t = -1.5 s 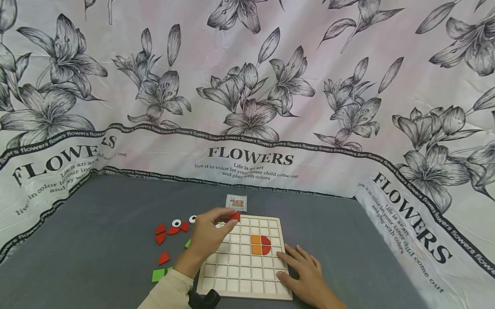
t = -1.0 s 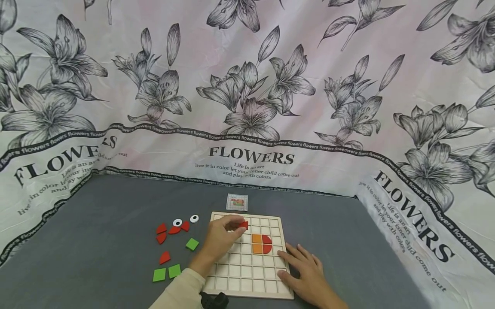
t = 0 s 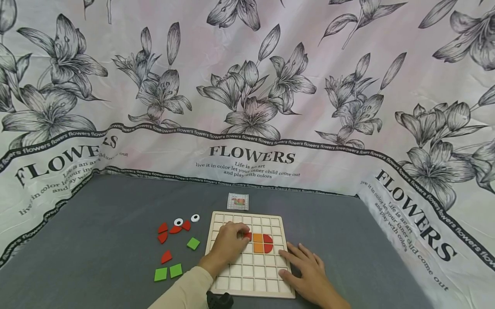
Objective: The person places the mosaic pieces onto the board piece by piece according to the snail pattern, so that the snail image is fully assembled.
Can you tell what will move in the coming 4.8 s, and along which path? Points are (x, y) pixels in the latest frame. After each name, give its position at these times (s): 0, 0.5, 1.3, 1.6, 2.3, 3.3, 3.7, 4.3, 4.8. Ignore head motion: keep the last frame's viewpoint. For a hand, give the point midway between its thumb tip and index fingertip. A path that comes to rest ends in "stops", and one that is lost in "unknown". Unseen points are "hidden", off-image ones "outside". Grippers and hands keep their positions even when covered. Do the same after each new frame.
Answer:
left hand: (256, 233) (256, 235) (251, 227) (242, 220) (196, 221) (177, 253) stops

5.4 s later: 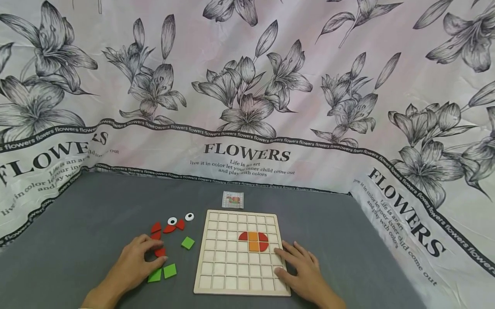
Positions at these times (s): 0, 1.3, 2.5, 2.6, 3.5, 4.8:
red quarter-circle mosaic piece: (160, 252) (196, 241) (244, 244) stops
left hand: (174, 251) (206, 237) (253, 239) (253, 240) (254, 241) (217, 223)

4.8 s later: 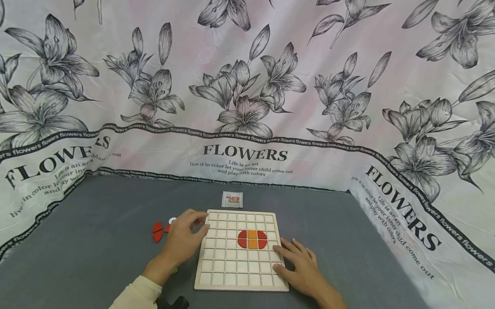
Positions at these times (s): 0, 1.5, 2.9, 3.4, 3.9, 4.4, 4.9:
red quarter-circle mosaic piece: (158, 236) (161, 239) (215, 225) (252, 236) (266, 248) (265, 253) (265, 254)
left hand: (216, 221) (169, 235) (221, 225) (260, 232) (273, 245) (273, 248) (272, 250)

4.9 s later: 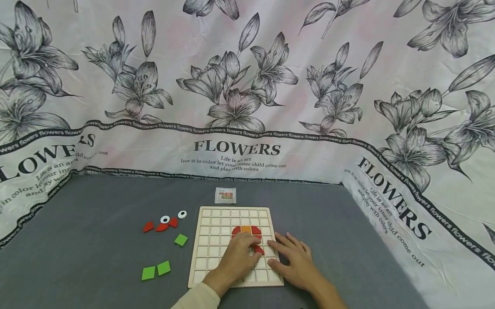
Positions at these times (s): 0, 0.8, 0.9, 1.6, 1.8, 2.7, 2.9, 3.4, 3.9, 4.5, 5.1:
green square mosaic piece: (148, 273) (148, 273) (148, 273) (148, 273) (148, 273) (148, 273) (148, 273) (148, 270) (149, 269) (160, 255) (206, 238)
left hand: (267, 246) (266, 246) (266, 247) (257, 235) (248, 234) (170, 247) (164, 260) (162, 263) (160, 263) (168, 250) (212, 234)

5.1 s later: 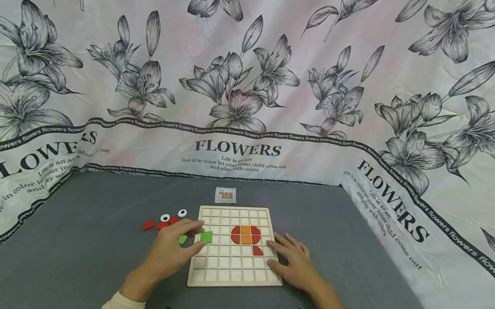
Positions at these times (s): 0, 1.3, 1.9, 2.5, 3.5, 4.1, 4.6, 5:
green square mosaic piece: (207, 237) (248, 246) (248, 249) stops
left hand: (212, 233) (254, 241) (254, 243) (254, 244) (224, 235) (178, 247) (179, 257) (176, 258)

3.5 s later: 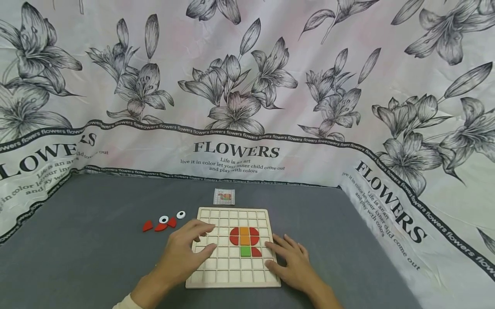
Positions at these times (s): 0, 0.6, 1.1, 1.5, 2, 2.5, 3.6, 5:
green square mosaic piece: (162, 268) (162, 268) (162, 268) (161, 267) (163, 261) (176, 256) (227, 241) (235, 251)
left hand: (223, 236) (177, 248) (177, 259) (175, 260) (175, 255) (187, 249) (236, 234) (244, 243)

